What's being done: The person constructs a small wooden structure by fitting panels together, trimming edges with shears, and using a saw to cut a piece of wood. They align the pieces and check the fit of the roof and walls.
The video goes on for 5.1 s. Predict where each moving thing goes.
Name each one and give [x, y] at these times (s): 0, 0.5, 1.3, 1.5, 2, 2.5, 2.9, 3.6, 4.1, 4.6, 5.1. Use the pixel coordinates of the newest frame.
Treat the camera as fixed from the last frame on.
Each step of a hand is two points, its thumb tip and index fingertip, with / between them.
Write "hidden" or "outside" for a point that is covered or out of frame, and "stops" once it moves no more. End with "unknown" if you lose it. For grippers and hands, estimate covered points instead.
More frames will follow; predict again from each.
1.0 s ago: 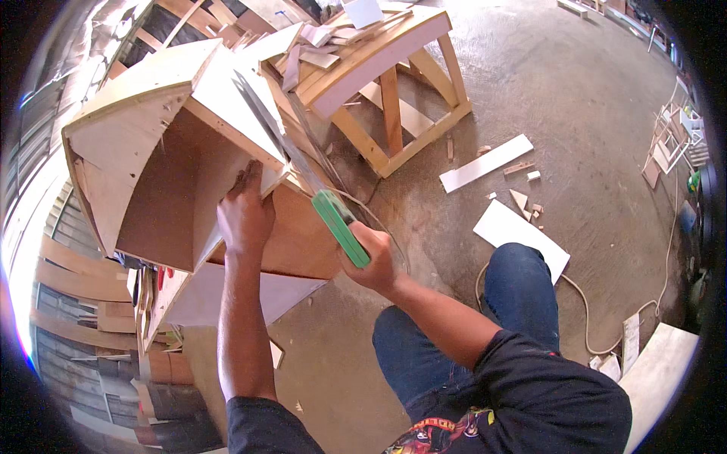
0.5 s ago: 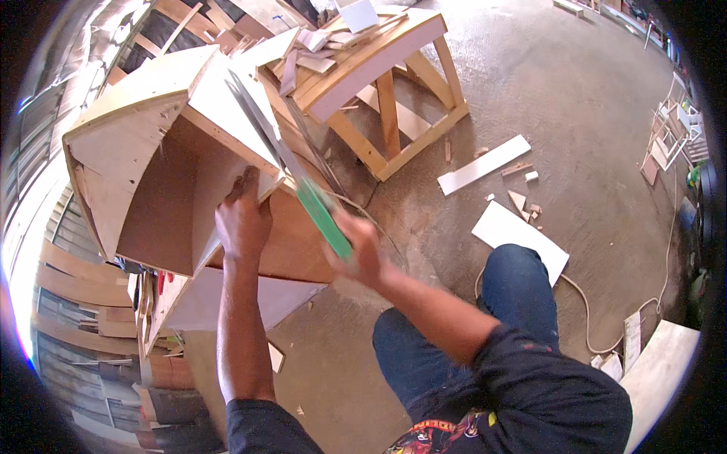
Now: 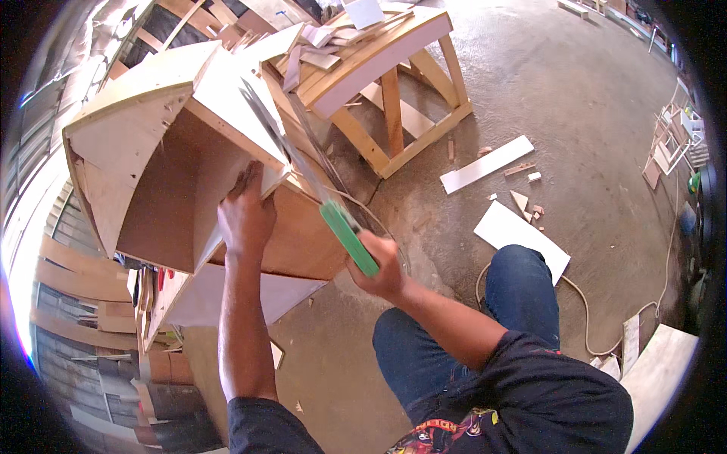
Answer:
hand saw with green handle: [318, 193] [319, 193] [326, 210] [321, 199] [295, 162] [319, 194] [311, 180] [299, 163] [315, 188] [300, 165] [311, 180]
right hand: [347, 250]/[357, 249] [351, 254]/[359, 254] [351, 265]/[360, 265] [348, 257]/[355, 252] [334, 228]/[339, 227] [345, 243]/[353, 244] [339, 236]/[350, 236] [334, 232]/[341, 225] [341, 235]/[347, 237] [336, 228]/[343, 227] [341, 233]/[347, 233]

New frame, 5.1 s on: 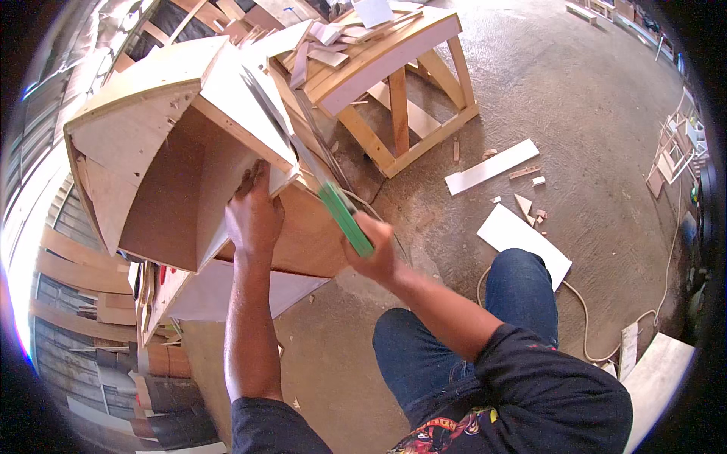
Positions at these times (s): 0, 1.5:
right hand: [346, 231]/[352, 231] [351, 243]/[360, 243]

